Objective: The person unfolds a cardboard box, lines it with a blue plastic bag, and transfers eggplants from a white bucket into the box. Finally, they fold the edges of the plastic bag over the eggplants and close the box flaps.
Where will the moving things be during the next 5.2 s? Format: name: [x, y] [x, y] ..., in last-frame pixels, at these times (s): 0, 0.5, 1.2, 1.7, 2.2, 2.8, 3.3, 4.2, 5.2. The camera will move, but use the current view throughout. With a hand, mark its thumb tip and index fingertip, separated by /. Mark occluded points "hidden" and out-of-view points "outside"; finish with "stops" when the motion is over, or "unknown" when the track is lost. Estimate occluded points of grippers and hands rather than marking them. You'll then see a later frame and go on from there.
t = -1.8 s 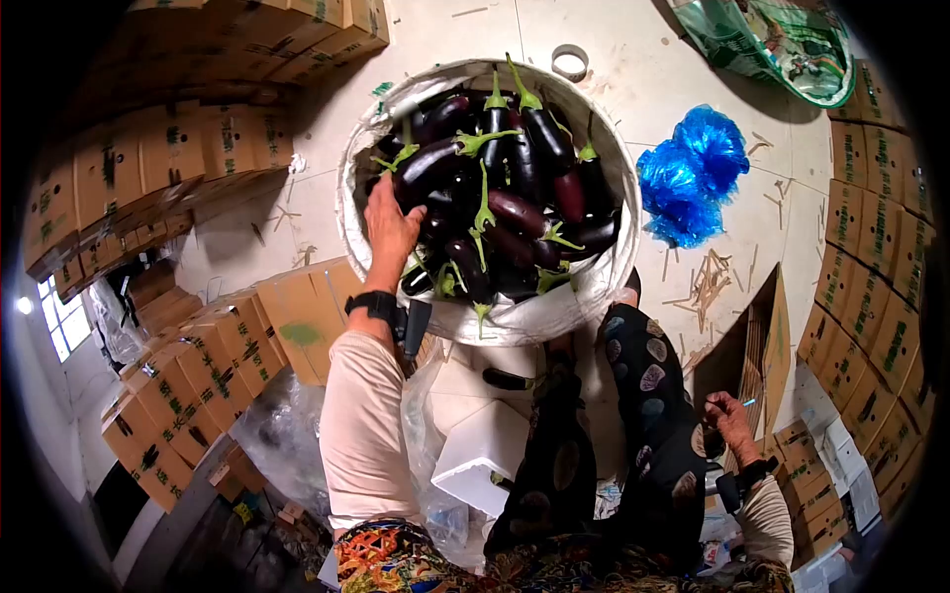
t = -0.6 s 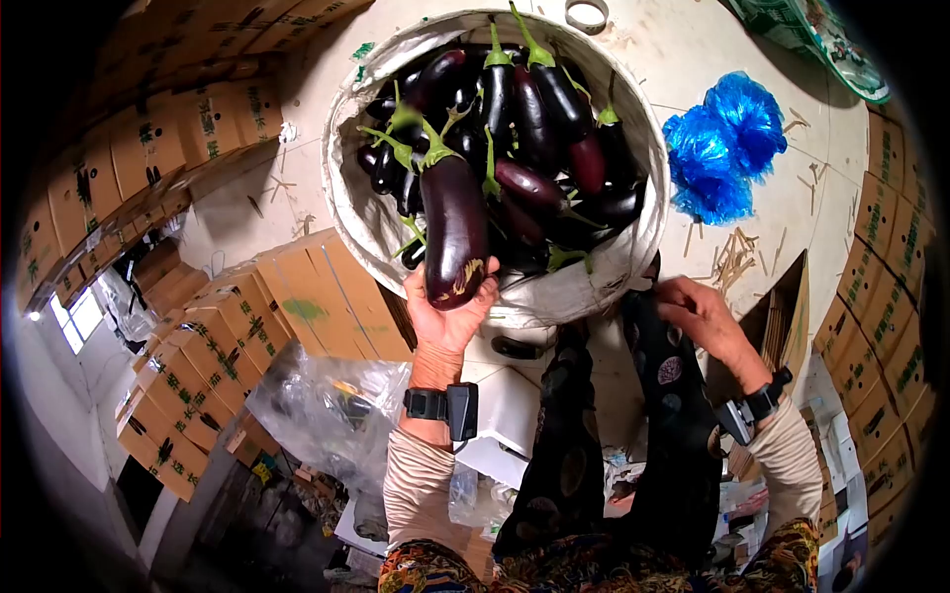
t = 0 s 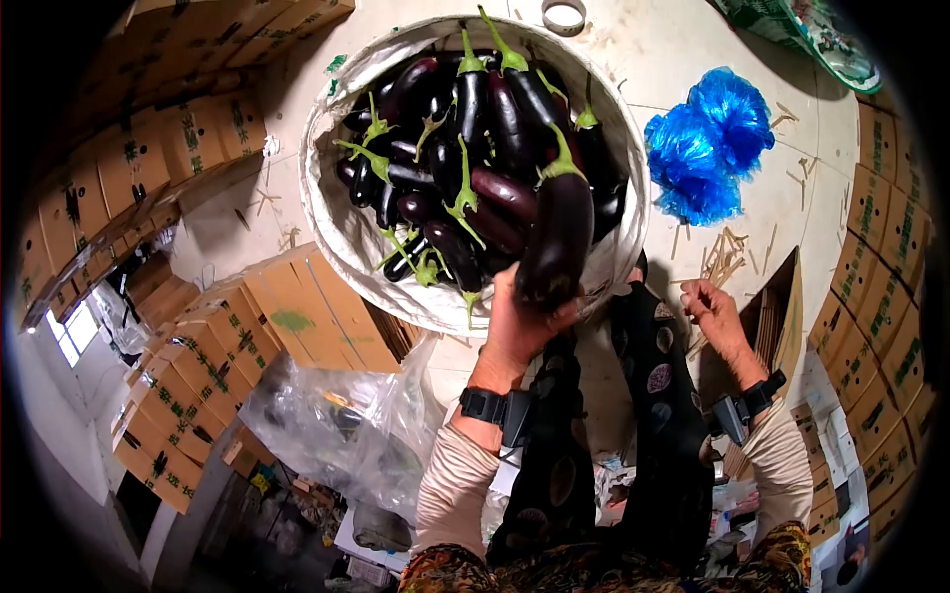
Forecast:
large purple eggplant: [558, 234] [484, 159] [484, 159] [484, 159] [484, 159] hidden hidden hidden hidden
bundle of blue plastic bags: [690, 166] [690, 166] [675, 168] [692, 167] [732, 400] [617, 516] [580, 521] [597, 519] [646, 507]
bundle of blue plastic bags: [732, 114] [732, 114] [732, 114] [728, 111] [813, 408] [653, 555] [603, 548] [619, 545] [646, 531]
left hand: [520, 257]/[566, 261] [443, 205]/[465, 200] [578, 267]/[583, 255] [637, 263]/[641, 244] [667, 432]/[669, 415] [635, 557]/[635, 542] [641, 562]/[640, 555] [641, 564]/[639, 553] [627, 560]/[624, 550]
right hand: [687, 297]/[685, 300] [682, 295]/[681, 289] [686, 204]/[693, 192] [731, 151]/[730, 143] [780, 422]/[788, 409] [640, 560]/[650, 551] [585, 559]/[585, 552] [603, 556]/[602, 549] [654, 540]/[654, 535]

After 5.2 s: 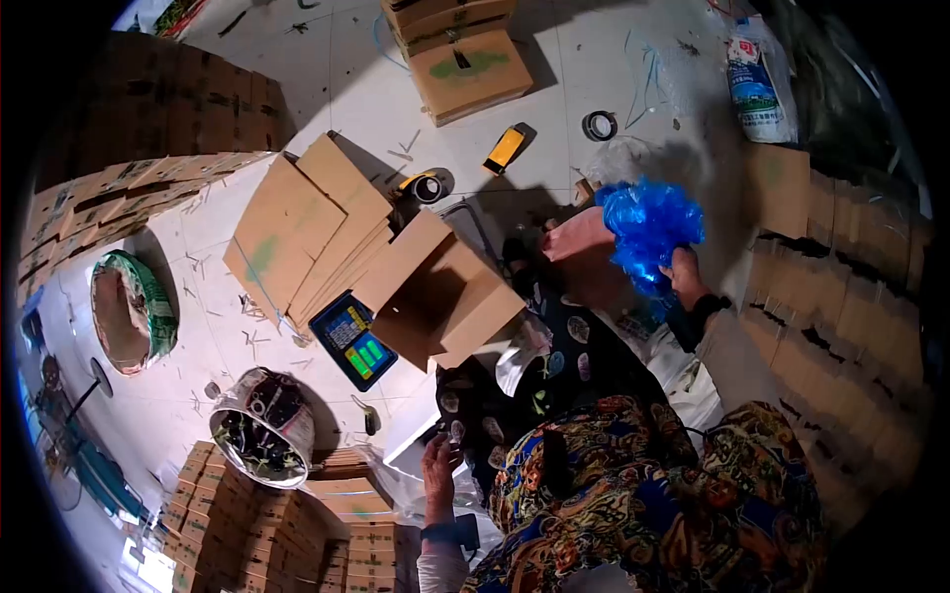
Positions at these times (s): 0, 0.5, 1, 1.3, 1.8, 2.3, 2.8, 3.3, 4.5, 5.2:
bundle of blue plastic bags: [650, 230] [652, 178] [556, 145] stops
bundle of blue plastic bags: [646, 267] [658, 212] [602, 215] [602, 215] hidden hidden hidden hidden hidden hidden
stack of flattened cardboard boxes: [312, 234] [312, 234] [312, 234] [312, 234] [312, 234] [312, 234] [312, 234] [312, 234] [329, 243] [291, 269]
single flattened cardboard box: [282, 237] [282, 237] [282, 237] [282, 237] [282, 237] [282, 237] [282, 237] [282, 237] [282, 237] [263, 246]
left hand: [445, 444]/[447, 435] [488, 430]/[480, 420] [529, 468]/[503, 449] [575, 448]/[561, 426] [588, 384]/[567, 368] [544, 365]/[546, 359] [525, 332]/[527, 326] [449, 347]/[448, 342] [365, 270]/[365, 272] [408, 307]/[409, 307]
right hand: [673, 247]/[670, 243] [667, 214]/[671, 218] [615, 384]/[611, 375] [665, 380]/[657, 380] [608, 303]/[613, 298] [536, 162]/[542, 160] [550, 182]/[552, 178] [492, 193]/[488, 189] [373, 240]/[359, 248] [329, 257]/[306, 267]

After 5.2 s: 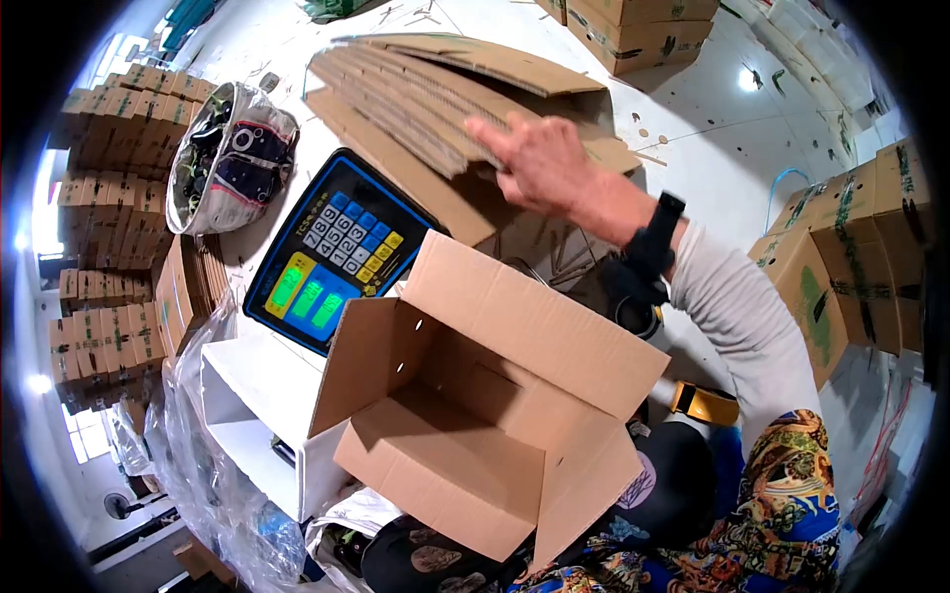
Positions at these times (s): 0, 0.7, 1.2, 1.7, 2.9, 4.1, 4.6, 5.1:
open cardboard box: [482, 400] [482, 400] [482, 400] [482, 400] [482, 400] [503, 472] [537, 472] [597, 586]
stack of flattened cardboard boxes: [453, 111] [509, 78] [522, 66] [530, 64] [393, 109] [486, 211] stops
single flattened cardboard box: [482, 59] outside outside hidden [559, 103] stops
left hand: [440, 367]/[440, 364] [429, 547]/[433, 544] [305, 283]/[305, 240] [476, 220]/[507, 164] [470, 262]/[484, 229] [373, 439]/[335, 405] [405, 529]/[393, 474] [476, 567]/[482, 527]
right hand: [507, 168]/[477, 118] [570, 37]/outside [563, 43]/[595, 10] [570, 44]/[593, 9] [460, 194]/[465, 117] [629, 465]/[646, 453] [774, 401]/[774, 403] [714, 479]/[737, 452]

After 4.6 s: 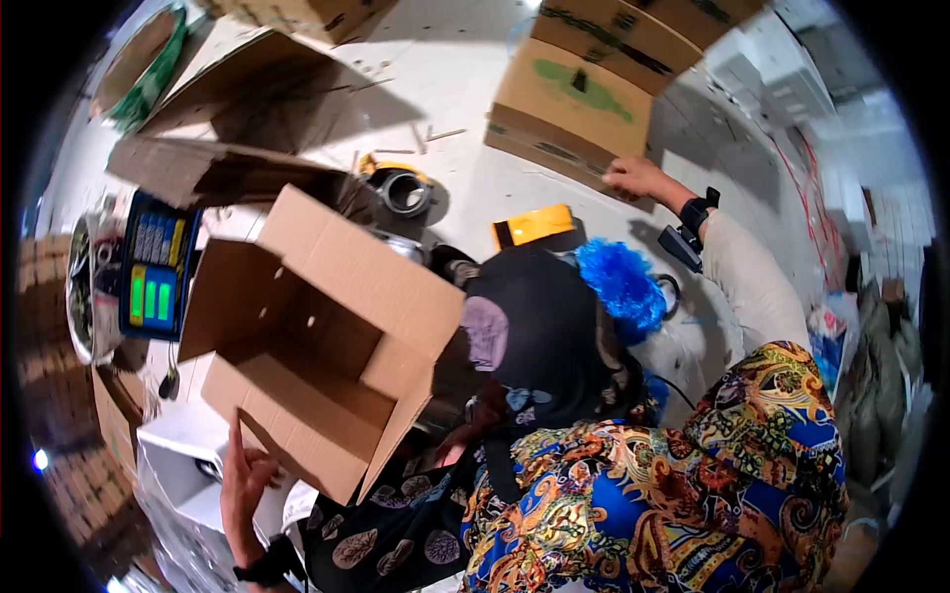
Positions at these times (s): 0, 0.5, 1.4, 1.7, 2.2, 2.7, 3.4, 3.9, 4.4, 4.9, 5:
bundle of blue plastic bags: [620, 288] [603, 290] [648, 233] [626, 232] [620, 187] [601, 190] [629, 228] [618, 241] [627, 272] [631, 237] [648, 187]
open cardboard box: [319, 341] [302, 411] stops
left hand: [269, 464]/[236, 411] [278, 446]/[260, 395] [594, 269]/[617, 146] [556, 199]/[557, 156] [519, 212]/[518, 169] [487, 130]/[442, 75] [593, 251]/[583, 125] [539, 204]/[540, 134] [547, 181]/[557, 114] [454, 154]/[474, 94] [416, 154]/[430, 105]
right hand: [600, 181]/[609, 186] [618, 305]/[626, 267] [660, 185]/[617, 176] [671, 167]/[645, 163] [635, 246]/[696, 137] [637, 174]/[612, 135] [641, 179]/[613, 153] [649, 191]/[683, 148] [616, 221]/[630, 199] [702, 227]/[714, 166] [778, 222]/[764, 165]

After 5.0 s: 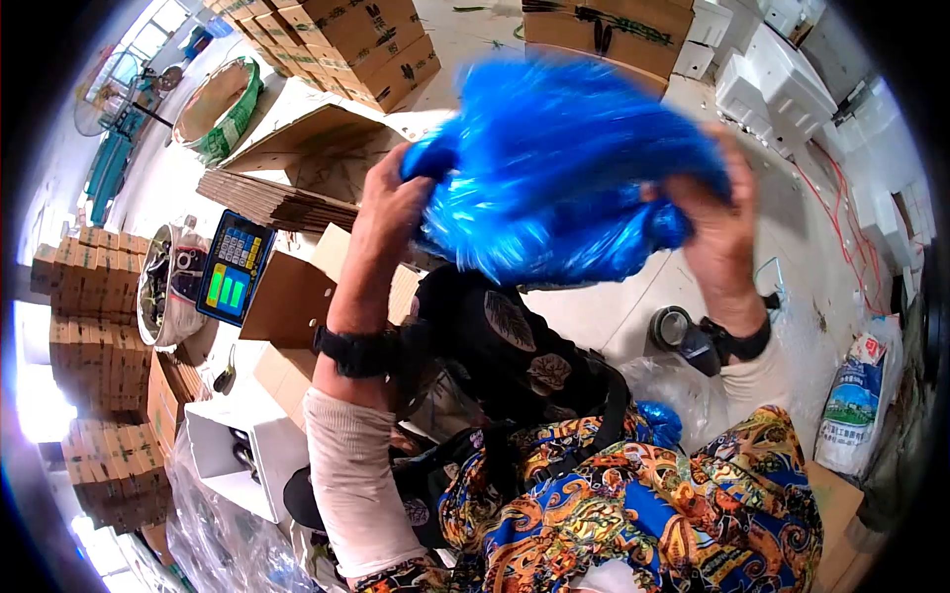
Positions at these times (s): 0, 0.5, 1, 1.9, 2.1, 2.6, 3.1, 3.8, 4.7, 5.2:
bundle of blue plastic bags: [557, 170] [648, 127] [748, 304] [377, 193] [398, 194] [714, 260] [748, 312] [695, 384] [616, 337] [654, 380]
open cardboard box: [294, 319] [294, 319] [294, 319] [294, 319] [294, 319] [294, 319] [294, 319] [294, 319] [294, 319] [344, 337]
black tape roll: [671, 328] [671, 328] [669, 317] [667, 306] [650, 262] stops
left hand: [434, 183]/[446, 152] [525, 166]/[523, 94] [542, 280]/[611, 228] [220, 204]/[204, 171] [237, 181]/[219, 149] [708, 222]/[717, 176] [584, 294]/[604, 272] [623, 365]/[639, 340] [398, 389]/[381, 350] [398, 400]/[400, 374]
right hand: [675, 168]/[667, 135] [685, 92]/[640, 82] [573, 286]/[552, 307] [662, 323]/[664, 319] [653, 311]/[662, 304] [635, 420]/[640, 410] [656, 281]/[672, 243] [630, 469]/[625, 460] [608, 314]/[613, 305] [579, 352]/[587, 346]

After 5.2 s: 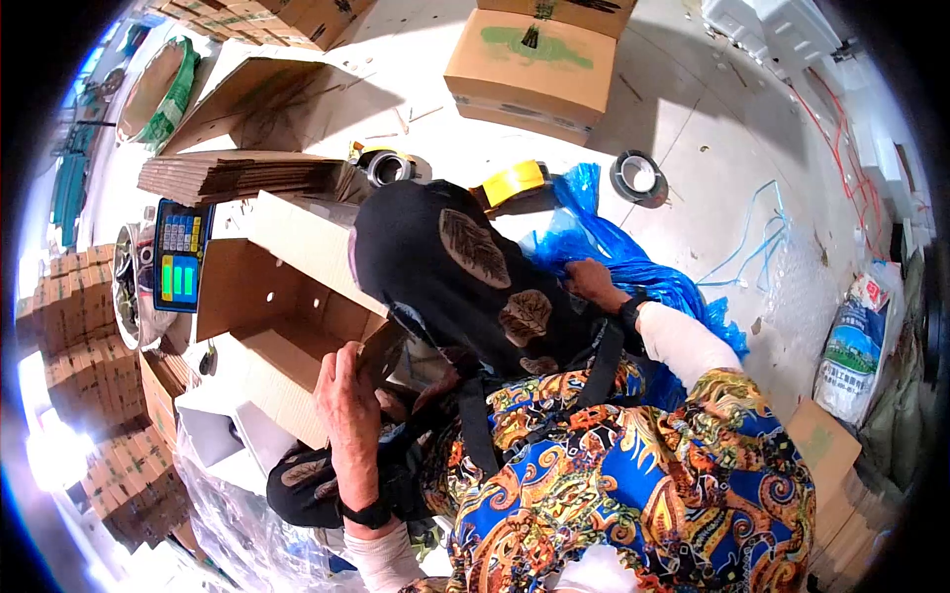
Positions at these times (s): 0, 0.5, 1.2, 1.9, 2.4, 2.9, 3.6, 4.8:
open cardboard box: [289, 311] [304, 311] [340, 304] stops
single blue plastic bag: [564, 245] [588, 193] [218, 278] [314, 349] [248, 337] [337, 351] [241, 410] [248, 346]
left hand: [358, 372]/[354, 344] [375, 380]/[374, 355] [95, 317]/[103, 275] [209, 343]/[202, 303] [176, 351]/[185, 353] [182, 336]/[195, 336] [154, 403]/[140, 358] [162, 378]/[163, 364]
right hand: [563, 279]/[571, 272] [611, 149]/[603, 151] [450, 298]/[392, 185] [298, 335]/[309, 313] [329, 279]/[342, 271] [495, 404]/[484, 378] [243, 379]/[240, 353] [240, 219]/[242, 213]

